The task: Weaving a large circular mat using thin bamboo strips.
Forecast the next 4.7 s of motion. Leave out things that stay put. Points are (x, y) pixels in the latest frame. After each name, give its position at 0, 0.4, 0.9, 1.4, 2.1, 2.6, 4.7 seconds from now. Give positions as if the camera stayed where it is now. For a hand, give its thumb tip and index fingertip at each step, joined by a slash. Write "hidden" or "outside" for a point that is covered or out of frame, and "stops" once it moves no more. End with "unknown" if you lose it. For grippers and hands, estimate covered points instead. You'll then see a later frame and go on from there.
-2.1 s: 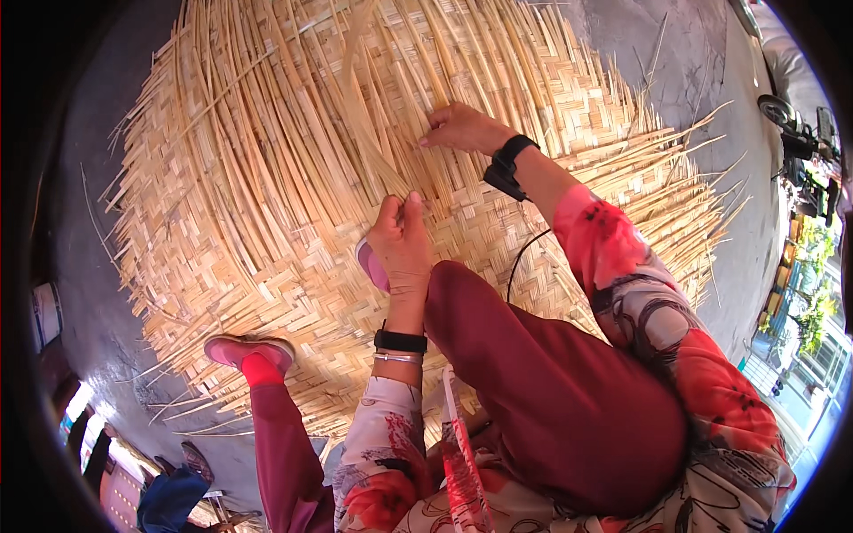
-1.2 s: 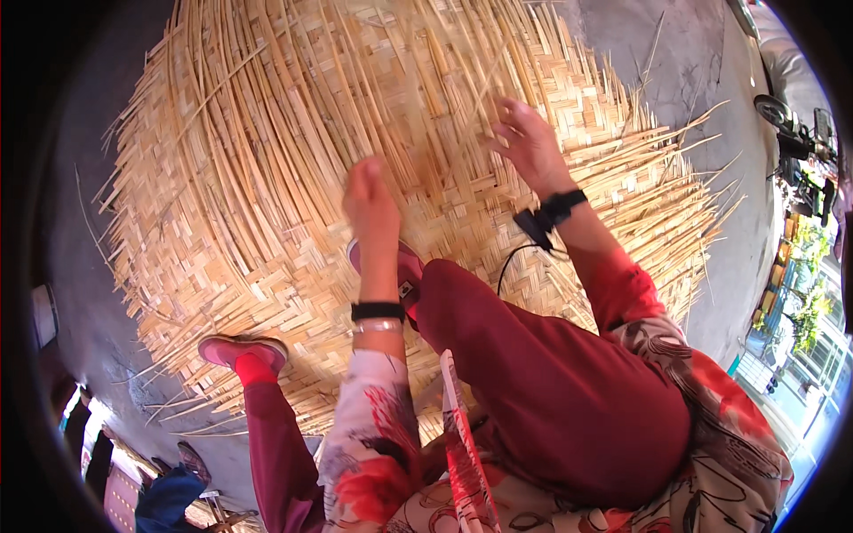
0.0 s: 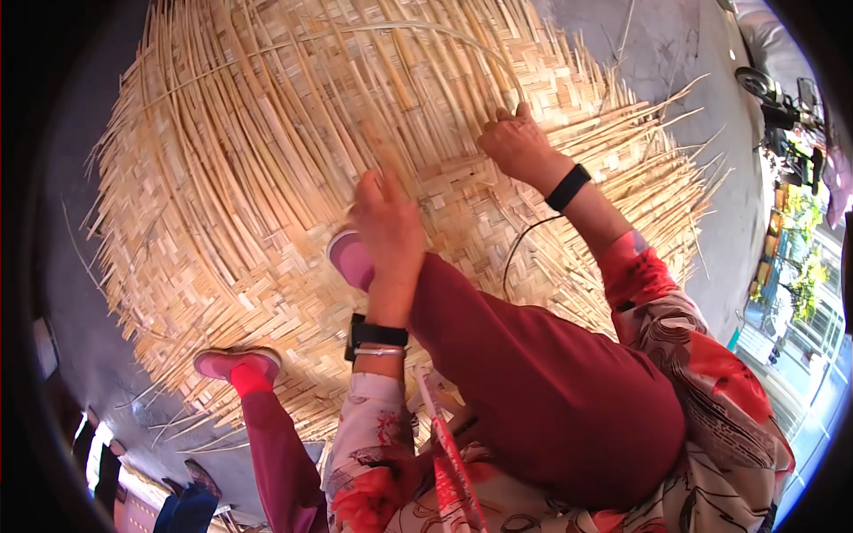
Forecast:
long thin bamboo strip: (420, 28) (422, 19) outside outside (502, 51) (561, 142) hidden
left hand: (404, 205)/(385, 178) (472, 167)/(459, 166) (423, 155)/(419, 173) (426, 154)/(422, 176) (420, 155)/(410, 136) (446, 204)/(429, 162) unknown
right hand: (490, 152)/(488, 150) (529, 107)/(522, 93) (456, 124)/(465, 119) (442, 126)/(456, 123) (592, 114)/(583, 115) (654, 106)/(662, 113) (733, 75)/(720, 52)

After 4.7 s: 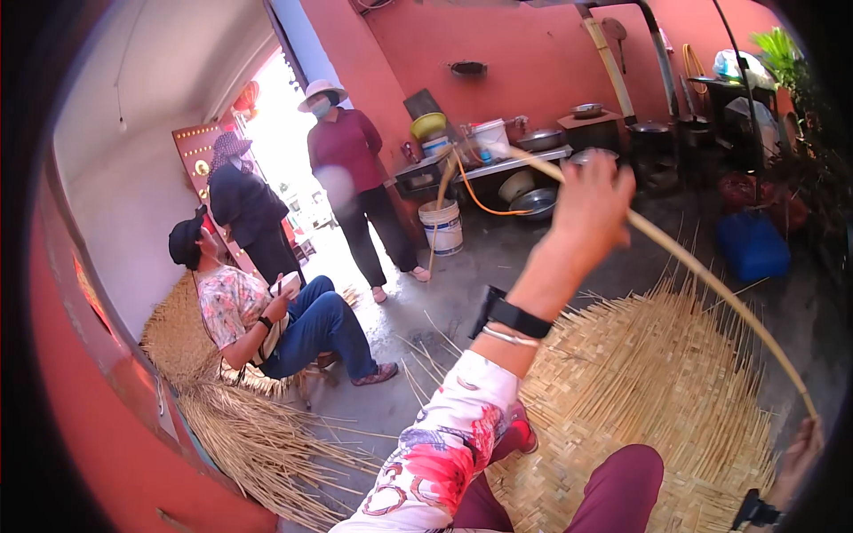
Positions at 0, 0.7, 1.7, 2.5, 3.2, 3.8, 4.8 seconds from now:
long flat bamboo strip: (653, 233) (713, 430) (698, 430) (629, 406) (708, 445) (670, 422) (687, 424)
left hand: (618, 243)/(622, 192) (654, 278)/(645, 243) (654, 387)/(664, 358) (689, 445)/(695, 439) (693, 441)/(675, 430) (658, 411)/(643, 402) (672, 427)/(662, 421)
right hand: (798, 429)/(795, 419) (746, 429)/(743, 427) (739, 437)/(736, 435) (756, 461)/(743, 472) (772, 458)/(772, 450) (797, 456)/(802, 443) (744, 435)/(741, 427)

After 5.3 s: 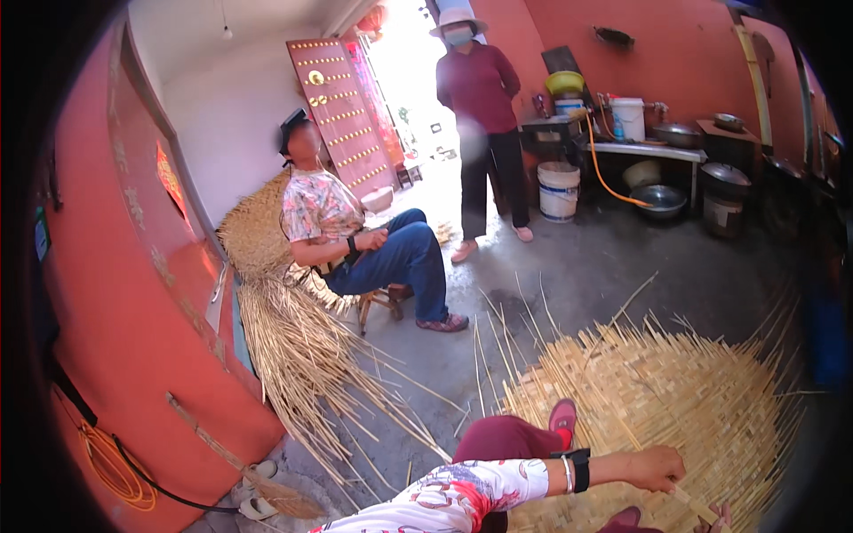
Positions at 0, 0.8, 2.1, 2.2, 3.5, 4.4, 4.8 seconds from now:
long flat bamboo strip: (682, 496) (728, 387) (697, 460) (698, 460) outside outside outside
left hand: (661, 495)/(659, 484) (679, 413)/(671, 421) (674, 495)/(668, 500) (673, 495)/(667, 500) (647, 521)/(647, 514) outside/(694, 529) outside
right hand: (716, 521)/(717, 510) (714, 511)/(711, 511) (691, 500)/(696, 502) (690, 499)/(695, 502) outside outside outside

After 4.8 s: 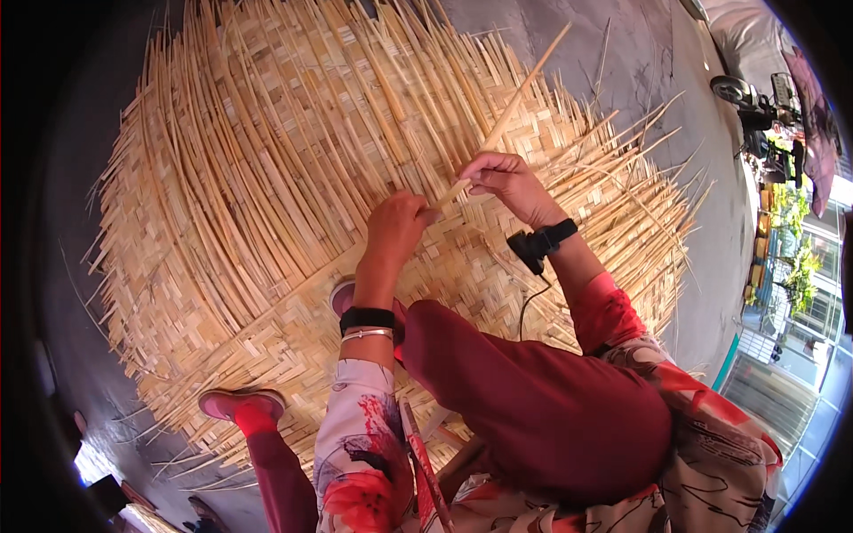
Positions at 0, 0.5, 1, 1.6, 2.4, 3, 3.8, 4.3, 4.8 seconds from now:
long flat bamboo strip: (446, 199) (335, 174) (368, 154) (472, 188) hidden hidden hidden hidden hidden
pale bamboo strip: hidden hidden hidden hidden hidden hidden (184, 394) (255, 310) (242, 317)
left hand: (429, 210)/(422, 209) (410, 213)/(401, 226) (411, 199)/(402, 201) (396, 241)/(381, 206) (291, 298)/(263, 275) unknown
right hand: (471, 175)/(458, 171) (416, 163)/(428, 150) (422, 177)/(424, 170) (497, 176)/(494, 165) (483, 197)/(493, 176) (442, 185)/(452, 172) (358, 164)/(347, 137) (277, 289)/(283, 283) (278, 297)/(286, 291)

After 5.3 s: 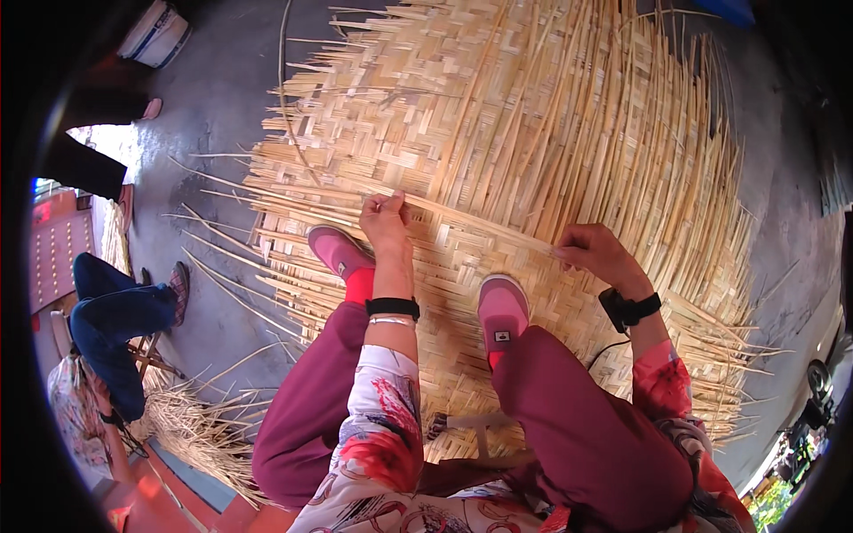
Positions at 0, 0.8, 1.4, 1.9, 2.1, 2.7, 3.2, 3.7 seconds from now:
pale bamboo strip: (440, 211) (636, 182) (510, 234) (664, 214) (679, 172) (663, 174) (660, 168) (614, 161)
left hand: (395, 191)/(383, 200) (520, 242)/(511, 247) (412, 108)/(417, 114) (601, 202)/(592, 198) (582, 209)/(576, 205) (591, 215)/(584, 206) (587, 218)/(581, 214) (546, 213)/(547, 200)
right hand: (555, 252)/(562, 258) (612, 180)/(610, 175) (576, 262)/(580, 253) (626, 241)/(623, 245) (620, 240)/(620, 249) (618, 242)/(620, 256) (616, 239)/(619, 252) (594, 242)/(595, 230)

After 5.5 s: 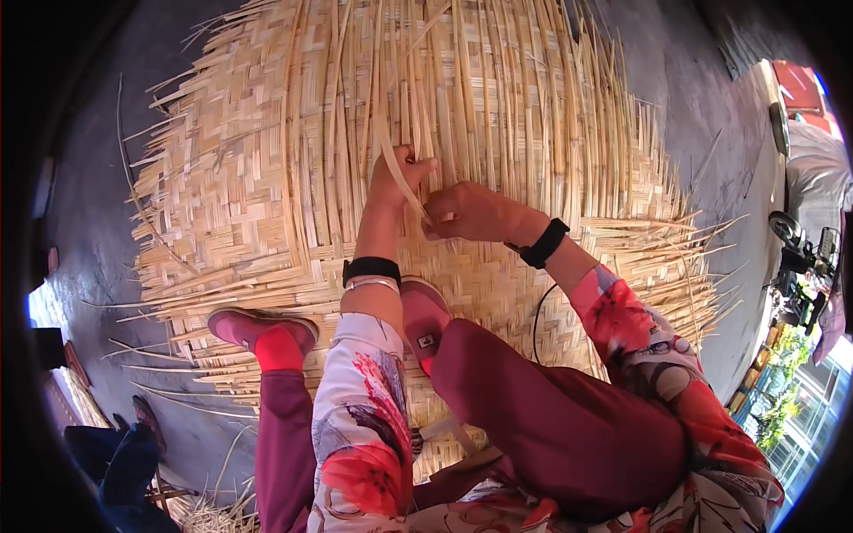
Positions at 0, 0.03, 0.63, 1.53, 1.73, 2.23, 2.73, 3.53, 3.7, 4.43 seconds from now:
pale bamboo strip: (389, 149) (389, 149) (387, 115) (437, 165) (462, 52) (363, 243) hidden hidden hidden hidden
slender bamboo strip: hidden hidden hidden hidden hidden (339, 78) (292, 149) (155, 449) (167, 446) (586, 110)
left hand: (430, 162)/(410, 165) (430, 163)/(411, 167) (370, 196)/(368, 177) (417, 217)/(411, 219) (415, 218)/(411, 223) (320, 258)/(312, 258) (303, 336)/(299, 340) (324, 481)/(313, 474) outside (543, 519)/(502, 503)
right hand: (429, 235)/(431, 228) (426, 232)/(429, 226) (401, 200)/(404, 188) (443, 163)/(427, 212) (462, 162)/(436, 159) (442, 240)/(432, 212) (393, 253)/(392, 248) (319, 464)/(324, 439) (361, 422)/(357, 412) (663, 467)/(642, 374)

